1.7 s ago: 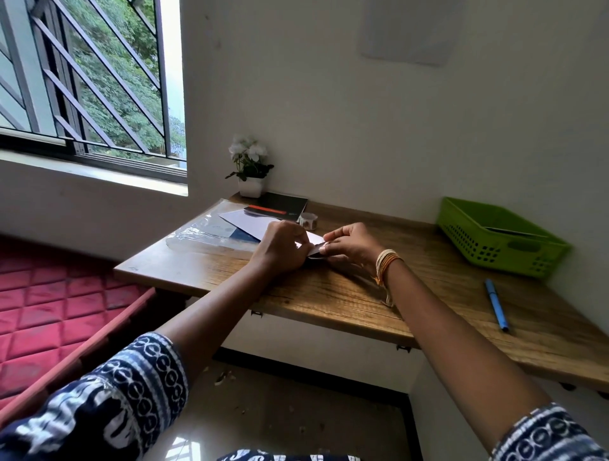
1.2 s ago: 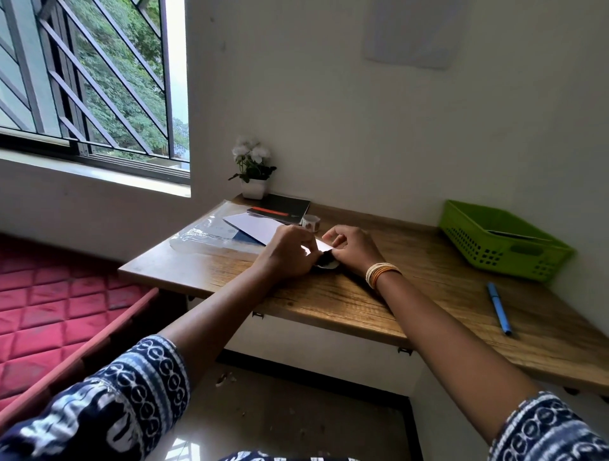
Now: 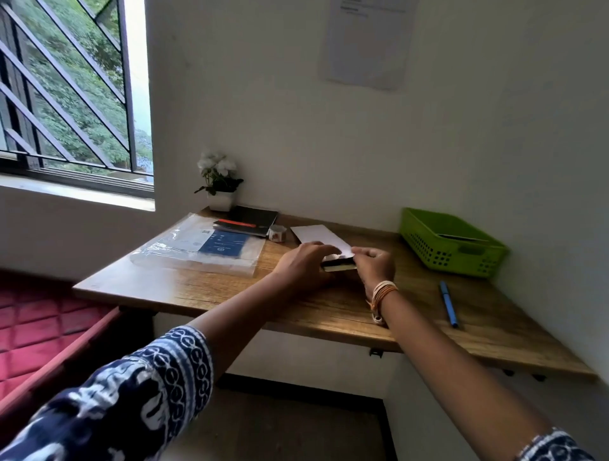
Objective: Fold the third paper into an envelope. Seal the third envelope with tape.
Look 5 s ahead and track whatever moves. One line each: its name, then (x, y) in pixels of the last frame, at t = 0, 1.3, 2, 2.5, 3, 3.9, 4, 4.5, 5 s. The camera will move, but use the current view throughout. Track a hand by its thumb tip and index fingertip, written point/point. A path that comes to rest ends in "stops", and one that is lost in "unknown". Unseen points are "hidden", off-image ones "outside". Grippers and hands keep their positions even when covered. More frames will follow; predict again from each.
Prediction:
white paper envelope: (324, 241) (319, 251) (321, 238) (309, 226) (298, 257) stops
small roll of sticker tape: (277, 234) (277, 234) (277, 234) (277, 234) (277, 234) (281, 233) (286, 233) (292, 227) (293, 227)
left hand: (335, 271)/(339, 250) (314, 273)/(320, 265) (321, 259)/(321, 250) (272, 219)/(273, 220) (254, 254)/(253, 259) (283, 233)/(282, 231) (287, 232)/(282, 234) (293, 233)/(297, 225) (294, 232)/(294, 223)
right hand: (357, 254)/(353, 249) (346, 275)/(346, 274) (337, 250)/(335, 250) (345, 233)/(353, 236) (340, 262)/(341, 255) (309, 237)/(305, 235) (303, 236)/(299, 230) (298, 231)/(300, 221) (303, 227)/(304, 227)

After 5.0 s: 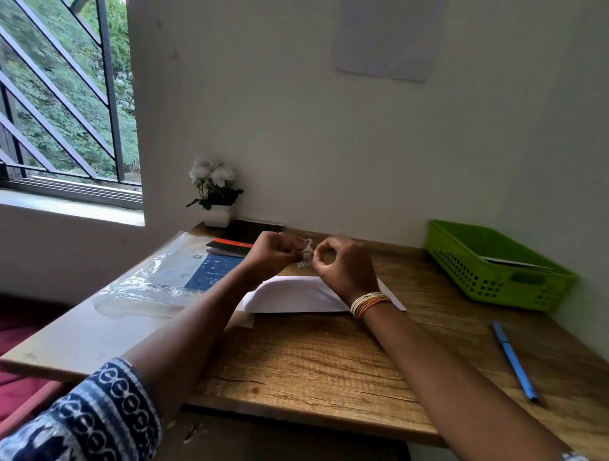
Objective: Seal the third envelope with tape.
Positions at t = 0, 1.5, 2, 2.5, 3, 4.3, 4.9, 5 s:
small square sticker: hidden hidden (306, 247) (310, 252) (319, 249) (349, 261) (375, 282) (375, 282)
left hand: (306, 259)/(305, 247) (303, 256)/(305, 248) (306, 243)/(304, 251) (300, 236)/(309, 247) (316, 263)/(321, 257) (311, 265)/(307, 255) (368, 296)/(353, 277) (368, 297)/(354, 278)
right hand: (316, 253)/(318, 253) (314, 253)/(315, 246) (308, 259)/(312, 243) (319, 255)/(317, 248) (319, 261)/(322, 254) (355, 261)/(356, 258) (378, 280)/(378, 276) (377, 280)/(376, 275)

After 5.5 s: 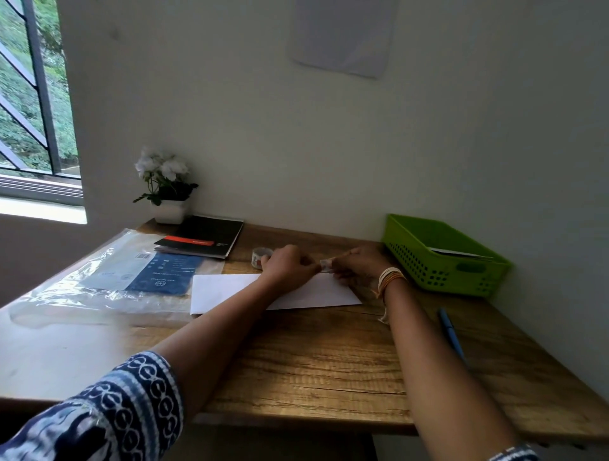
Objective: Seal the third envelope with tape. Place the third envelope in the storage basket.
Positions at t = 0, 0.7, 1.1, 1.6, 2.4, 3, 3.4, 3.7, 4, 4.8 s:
white paper envelope: (281, 293) (281, 293) (281, 293) (281, 293) (281, 293) (285, 288) (309, 274) (329, 262) (361, 254) (439, 231)
small square sticker: (325, 265) (331, 269) (335, 273) (332, 276) (331, 280) (327, 255) (290, 218) (311, 216) (347, 202) hidden
left hand: (320, 263)/(313, 266) (328, 266)/(325, 264) (328, 268)/(325, 266) (327, 270)/(320, 272) (331, 289)/(321, 275) (312, 256)/(298, 256) (288, 240)/(286, 238) (316, 255)/(307, 247) (359, 271)/(346, 270) (428, 239)/(426, 238)
right hand: (329, 264)/(332, 265) (333, 267)/(333, 267) (337, 273)/(342, 274) (334, 279)/(341, 277) (337, 285)/(329, 275) (335, 259)/(342, 264) (320, 275)/(316, 270) (337, 265)/(337, 261) (370, 248)/(370, 246) (460, 235)/(454, 231)

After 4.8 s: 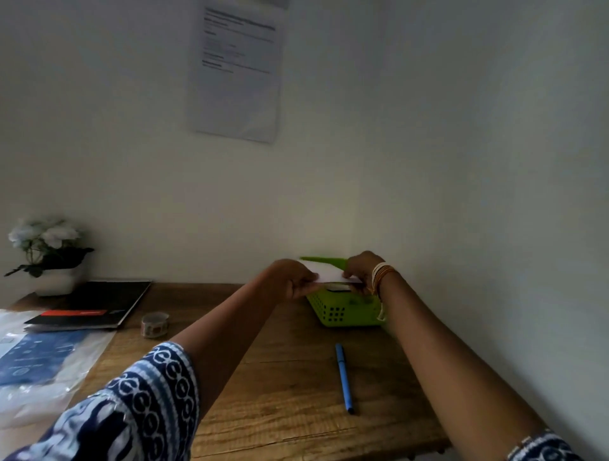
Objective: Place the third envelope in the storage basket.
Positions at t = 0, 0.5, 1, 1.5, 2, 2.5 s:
white paper envelope: (328, 273) (351, 286) stops
small roll of sticker tape: (155, 325) (155, 325) (155, 325) (155, 325) (165, 325) (242, 293)
blue pen: (344, 378) (344, 378) (344, 378) (313, 390) (237, 336) (274, 293)
left hand: (317, 281)/(315, 280) (339, 288)/(337, 287) (319, 295)/(320, 297) (228, 339)/(238, 335) (175, 333)/(173, 320) (240, 297)/(237, 300)
right hand: (346, 274)/(343, 270) (364, 282)/(366, 278) (368, 281)/(381, 282) (298, 354)/(302, 352) (241, 339)/(247, 333) (275, 296)/(280, 300)

